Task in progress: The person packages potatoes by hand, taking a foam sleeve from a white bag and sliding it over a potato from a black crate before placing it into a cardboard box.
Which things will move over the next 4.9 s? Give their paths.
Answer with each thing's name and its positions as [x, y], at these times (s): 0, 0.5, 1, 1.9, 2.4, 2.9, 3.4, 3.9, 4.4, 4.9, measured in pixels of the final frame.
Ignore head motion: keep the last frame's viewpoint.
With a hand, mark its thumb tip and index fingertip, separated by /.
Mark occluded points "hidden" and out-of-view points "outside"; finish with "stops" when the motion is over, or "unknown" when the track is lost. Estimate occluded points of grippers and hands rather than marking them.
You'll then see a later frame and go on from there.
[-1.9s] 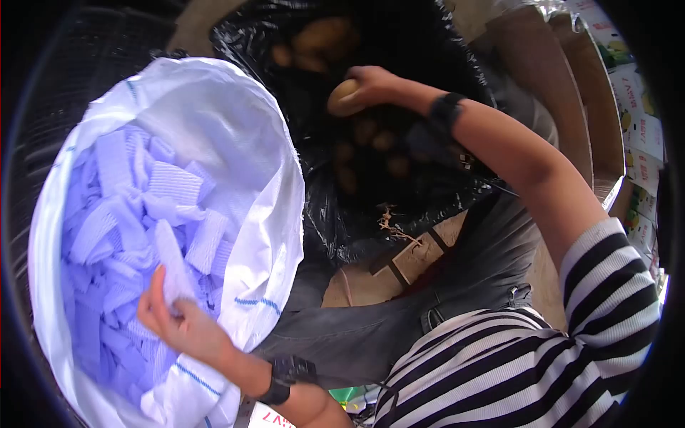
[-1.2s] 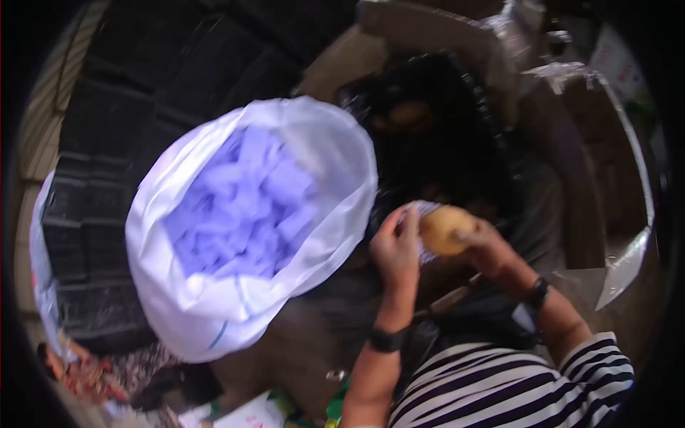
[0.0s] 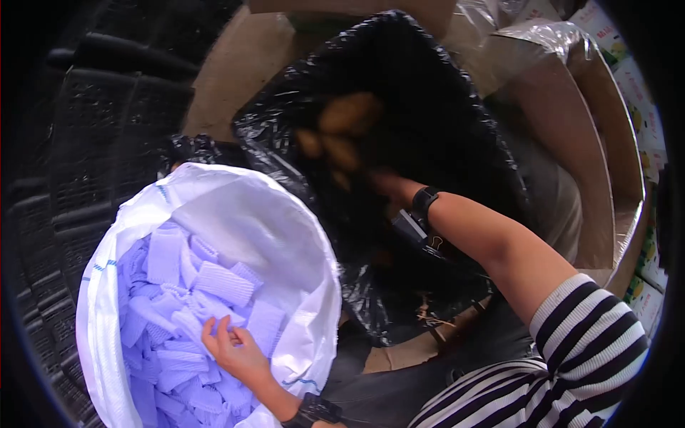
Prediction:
oval yellow potato: [308, 142] [308, 142] [305, 147] outside [633, 236] hidden hidden hidden hidden hidden
foam net sleeve: [224, 284] [224, 284] [229, 283] [395, 347] [623, 214] hidden hidden hidden hidden hidden
oval yellow potato: hidden hidden hidden hidden [536, 309] [449, 228] [428, 310] [508, 386] [645, 218] hidden
foam net sleeve: hidden hidden hidden [304, 366] [304, 366] [280, 350] [287, 400] [494, 341] [645, 218] hidden
oval yellow potato: hidden hidden hidden hidden hidden [386, 261] [386, 261] [386, 261] [386, 261] [411, 282]
left hand: [233, 331]/[225, 316] [248, 312]/[229, 285] [250, 308]/[228, 293] [420, 365]/[418, 355] [439, 363]/[434, 359] [300, 351]/[284, 339] [293, 373]/[279, 362] [487, 356]/[482, 347] [261, 351]/[238, 340] [250, 364]/[244, 363]
right hand: [347, 176]/[346, 182] [348, 196]/[345, 190] [299, 149]/[303, 137] [484, 384]/[432, 377] [622, 222]/[610, 202] [444, 225]/[432, 206] [436, 300]/[405, 269] [523, 353]/[497, 327] [609, 195]/[595, 176] [380, 259]/[371, 256]

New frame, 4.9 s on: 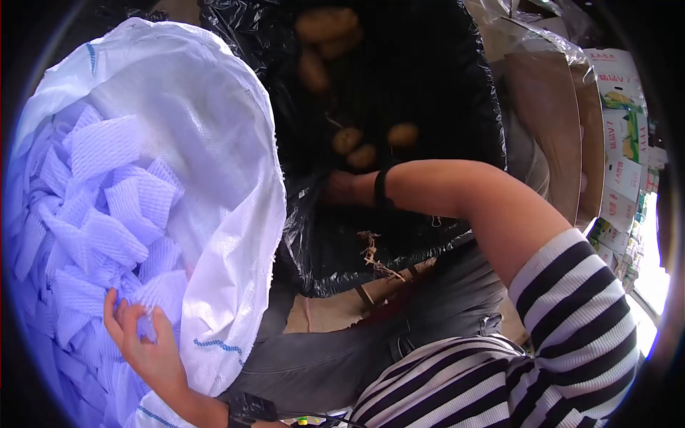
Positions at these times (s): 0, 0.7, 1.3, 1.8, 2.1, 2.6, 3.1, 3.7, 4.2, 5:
oval yellow potato: [358, 220] [477, 297] [606, 254] hidden hidden hidden hidden hidden hidden hidden
foam net sleeve: [161, 293] [330, 368] [604, 247] hidden hidden hidden hidden hidden hidden hidden
small yellow potato: hidden hidden hidden hidden [282, 78] [282, 78] [330, 89] [419, 122] hidden hidden
large yellow potato: [325, 24] [325, 24] [325, 24] [325, 24] [325, 24] [325, 24] [325, 24] [325, 24] [325, 24] [329, 42]
foam net sleeve: hidden hidden hidden hidden hidden hidden hidden [118, 222] [184, 207] [166, 179]
left hand: [147, 311]/[139, 309] [329, 363]/[326, 365] [589, 376]/[603, 369] unknown
right hand: [314, 197]/[304, 192] [509, 324]/[458, 295] [598, 259]/[613, 247] unknown

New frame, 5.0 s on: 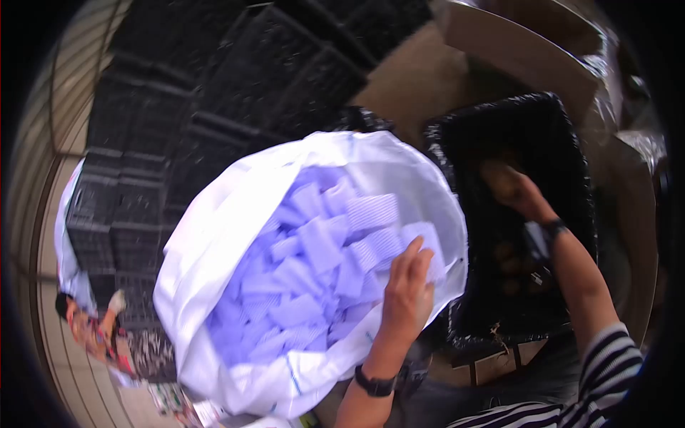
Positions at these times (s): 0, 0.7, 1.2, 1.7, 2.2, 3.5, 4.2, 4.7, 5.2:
large yellow potato: [500, 181] [482, 388] hidden hidden hidden hidden hidden hidden hidden
foam net sleeve: [424, 248] [451, 390] hidden hidden hidden hidden hidden hidden hidden
oblong yellow potato: [509, 167] [509, 167] [509, 167] [509, 167] [497, 166] [588, 331] hidden hidden hidden
foam net sleeve: hidden hidden hidden hidden [360, 283] [590, 348] hidden hidden hidden
long yellow potato: hidden hidden hidden hidden hidden hidden hidden [493, 211] [519, 251]
foam net sleeve: hidden hidden hidden hidden hidden hidden [340, 279] [326, 295] [371, 264]
left hand: [424, 279]/[432, 252] [464, 346]/[464, 341] [409, 294]/[404, 276] [364, 284]/[366, 258] [357, 290]/[353, 266] [464, 349]/[463, 337] [348, 281]/[340, 277] [351, 303]/[338, 285] [390, 296]/[390, 280]
right hand: [508, 183]/[502, 168] [504, 398]/[474, 375] unknown

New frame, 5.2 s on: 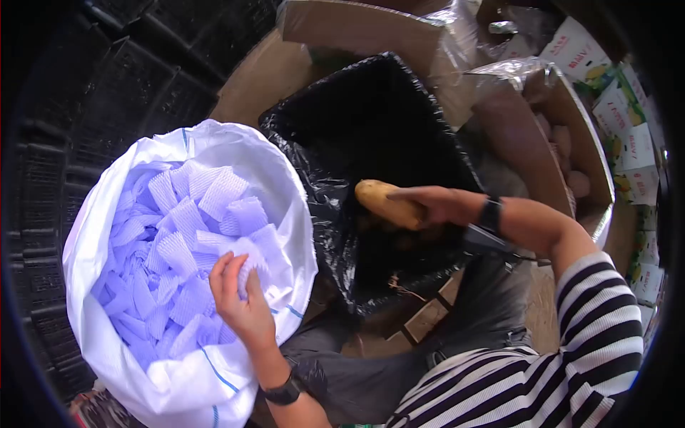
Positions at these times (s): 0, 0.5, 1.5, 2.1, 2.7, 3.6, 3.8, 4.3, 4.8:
white woven bag of foam sleeves: [187, 273] [187, 273] [162, 279] [173, 263] [197, 195] stops
long yellow potato: [390, 203] [442, 293] [574, 170] stops
foam net sleeve: [248, 265] [375, 280] [572, 161] [572, 161] [572, 161] [572, 161] [572, 161] [572, 161] hidden
pair of small potatoes: hidden hidden hidden hidden [408, 207] outside hidden hidden hidden
handful of small potatoes: hidden hidden [363, 225] [363, 225] [380, 216] [378, 210] [375, 203] [380, 211] [384, 218]
left hand: [253, 278]/[245, 260] [399, 294]/[395, 283] [265, 292]/[260, 288] [288, 282]/[285, 271] [382, 216]/[360, 203] [385, 211]/[366, 213] [385, 192]/[373, 196] [391, 175]/[388, 168] [394, 214]/[377, 212]
right hand: [392, 196]/[382, 210] [502, 322]/[448, 298] [502, 232]/[497, 209] [408, 212]/[409, 209] [406, 218]/[403, 195] [464, 6]/[446, 4] [455, 127]/[455, 112] [415, 176]/[412, 175] [422, 232]/[422, 227]

